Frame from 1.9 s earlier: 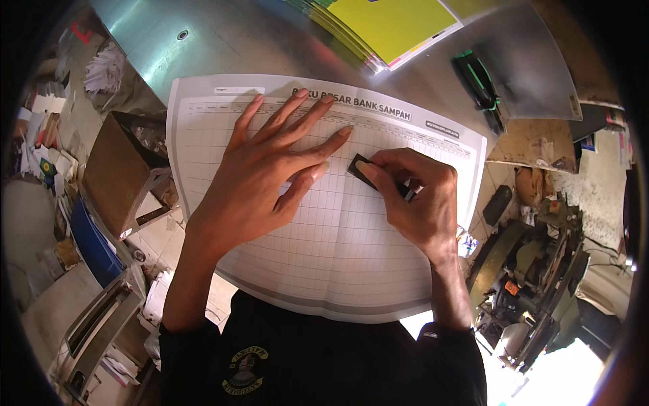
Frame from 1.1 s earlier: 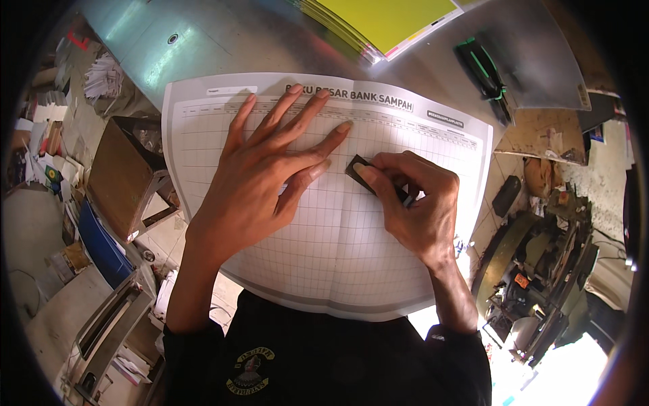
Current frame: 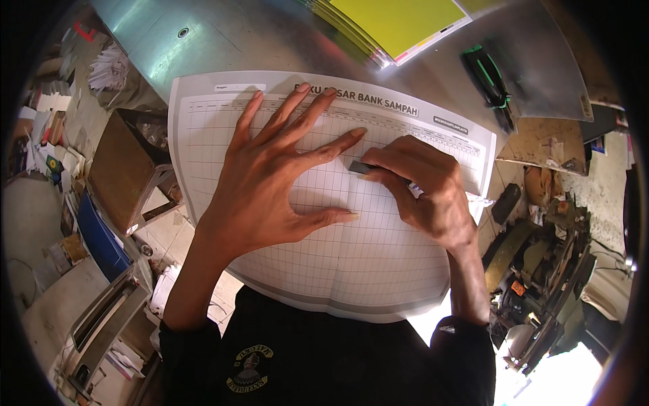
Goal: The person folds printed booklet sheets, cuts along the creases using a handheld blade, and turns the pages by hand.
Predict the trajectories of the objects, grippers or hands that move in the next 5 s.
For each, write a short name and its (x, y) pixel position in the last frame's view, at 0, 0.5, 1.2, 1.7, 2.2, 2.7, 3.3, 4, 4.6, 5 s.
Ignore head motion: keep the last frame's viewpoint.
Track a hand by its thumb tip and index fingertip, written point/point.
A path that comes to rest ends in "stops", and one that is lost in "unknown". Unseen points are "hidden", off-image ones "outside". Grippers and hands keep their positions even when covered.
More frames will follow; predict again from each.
white printed ledger booklet: (351, 193) (349, 191) (356, 189) (373, 121) (388, 99) (355, 103) (346, 111) (356, 113) (355, 151) (358, 151)
flat dark blade with wrapper handle: (401, 181) (404, 179) (438, 190) (453, 232) (551, 226) (612, 154) (582, 219) (419, 206) (412, 218) (409, 223)
left hand: (347, 215)/(358, 136) (343, 216)/(357, 136) (327, 121)/(332, 59) (362, 10)/(330, 1) (353, 198)/(364, 150) (333, 193)/(336, 141) (318, 200)/(323, 148) (354, 234)/(354, 145) (362, 233)/(356, 157) (366, 234)/(358, 156)
right hand: (374, 174)/(371, 155) (376, 181)/(365, 166) (414, 182)/(415, 165) (425, 224)/(427, 202) (569, 195)/(557, 181) (607, 116)/(606, 116) (571, 172)/(562, 169) (395, 196)/(388, 176) (389, 203)/(384, 186) (386, 206)/(384, 193)

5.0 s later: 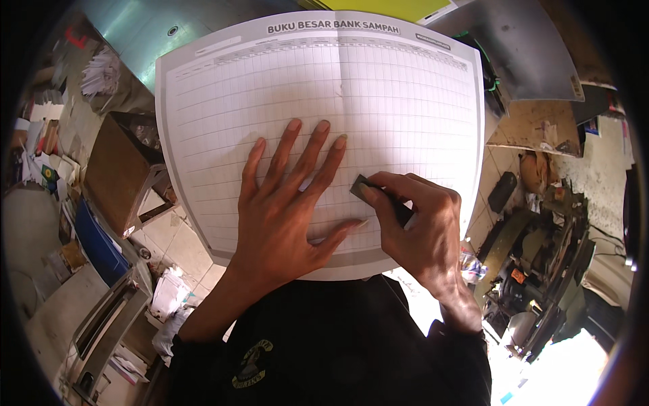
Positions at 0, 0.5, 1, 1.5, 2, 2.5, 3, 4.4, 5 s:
white printed ledger booklet: (343, 140) (347, 139) (345, 139) (343, 138) (342, 138) (342, 137) (343, 138) (328, 155) (322, 150)
flat dark blade with wrapper handle: (398, 209) (415, 189) (399, 202) (397, 209) (401, 197) (397, 202) (399, 187) (470, 232) (470, 228)
right hand: (374, 193)/(371, 180) (392, 177)/(387, 164) (370, 188)/(372, 176) (362, 201)/(359, 189) (369, 184)/(372, 172) (368, 188)/(371, 176) (371, 181)/(366, 167) (459, 205)/(456, 206) (457, 224)/(457, 225)

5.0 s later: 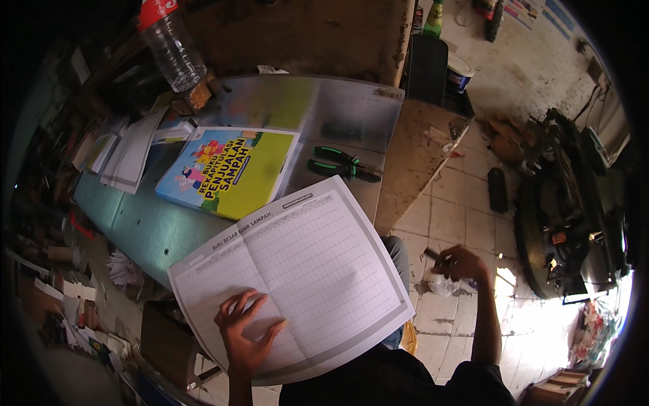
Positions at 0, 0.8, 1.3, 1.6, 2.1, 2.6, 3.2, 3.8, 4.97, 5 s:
white printed ledger booklet: (276, 292) (254, 301) (254, 301) (274, 299) (271, 300) hidden hidden hidden hidden hidden
flat dark blade with wrapper handle: (448, 265) (471, 76) (403, 230) (342, 279) (324, 312) stops
left hand: (284, 324)/(266, 302) outside (306, 395)/(311, 362) (304, 322)/(248, 286) (316, 334)/(258, 284) unknown
right hand: (432, 272)/(438, 270) (460, 68)/(476, 76) (398, 235)/(384, 222) (344, 290)/(320, 283) (329, 327)/(301, 326) (333, 322)/(296, 322) (330, 323)/(300, 322) (335, 322)/(302, 321) (327, 323)/(300, 318) (327, 323)/(298, 318)

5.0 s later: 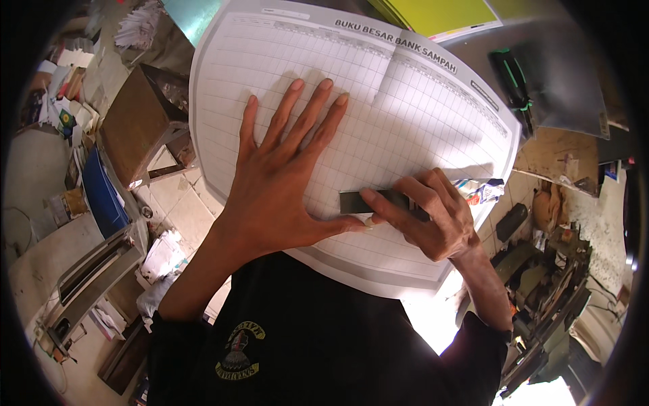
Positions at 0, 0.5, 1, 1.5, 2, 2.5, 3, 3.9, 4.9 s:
white printed ledger booklet: hidden (348, 156) (309, 172) (298, 170) (297, 156) (303, 146) (294, 157) hidden (358, 142)
flat dark blade with wrapper handle: (402, 200) (426, 173) (380, 137) (364, 122) (354, 124) (348, 129) (404, 134) (396, 215) (457, 162)
right hand: (382, 216)/(369, 190) (430, 177)/(397, 167) (365, 175)/(344, 167) (357, 166)/(343, 166) (363, 163)/(340, 169) (344, 172)/(337, 176) (393, 141)/(381, 126) (385, 231)/(375, 198) (447, 166)/(451, 143)

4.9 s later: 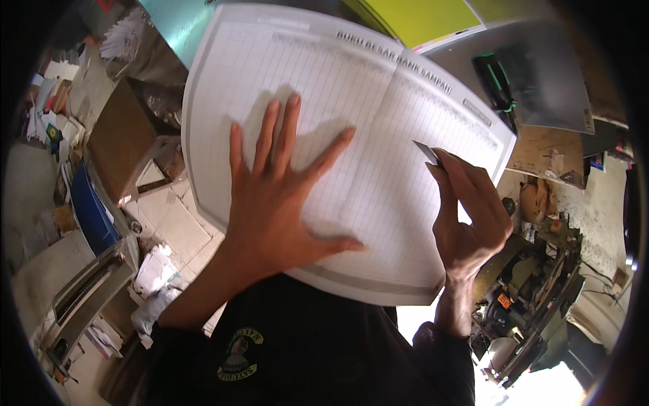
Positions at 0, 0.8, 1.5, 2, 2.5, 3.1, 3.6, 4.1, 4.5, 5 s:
white printed ledger booklet: (355, 157) (369, 151) (498, 237) (542, 319) (318, 160) (280, 57) (426, 106) (394, 119) (379, 90) (389, 88)
flat dark blade with wrapper handle: (446, 167) (424, 168) (414, 176) (485, 189) (586, 194) (557, 215) (531, 241) (581, 213) (595, 181) (590, 167)
black smartphone: hidden hidden (597, 134) (597, 134) (597, 134) (597, 134) (597, 134) (597, 134) (597, 134) (587, 122)
left hand: (358, 249)/(351, 138) (360, 180)/(349, 127) (404, 335)/(455, 307) unknown
right hand: (436, 171)/(439, 150) (404, 156)/(401, 132) (390, 158)/(391, 138) (487, 152)/(484, 138) (590, 161)/(597, 160) (559, 190)/(561, 189) (529, 214)/(526, 205) (587, 193)/(583, 192) (592, 159)/(592, 163) (585, 148)/(589, 143)

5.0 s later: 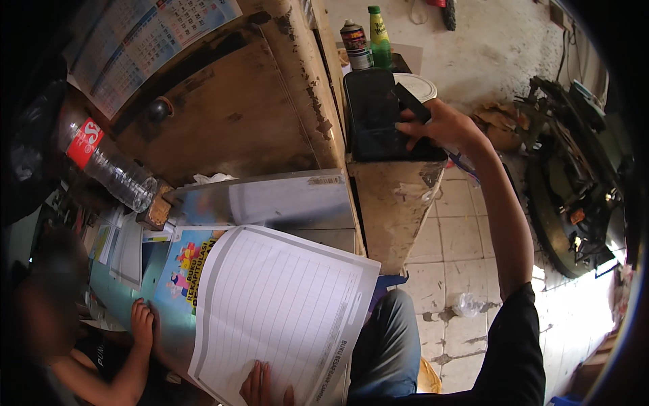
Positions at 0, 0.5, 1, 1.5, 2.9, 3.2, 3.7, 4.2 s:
white printed ledger booklet: (272, 330) (274, 350) (272, 351) (279, 353) (268, 371) stops
flat dark blade with wrapper handle: (428, 118) (461, 101) (354, 218) (366, 194) (354, 252) (340, 303) (331, 326) (334, 315)
black smartphone: (373, 114) (398, 80) (296, 220) (313, 190) (304, 255) (291, 273) stops
left hand: (289, 387)/(264, 365) (312, 352)/(297, 328) (318, 373)/(298, 346) (325, 369)/(302, 345) (310, 385)/(301, 360) (305, 396)/(297, 372) stops
right hand: (400, 131)/(403, 107) (427, 97)/(426, 92) (323, 231)/(330, 215) (337, 197)/(338, 178) (321, 255)/(329, 248) (309, 309)/(309, 262) (320, 348)/(289, 287) (326, 327)/(289, 265)

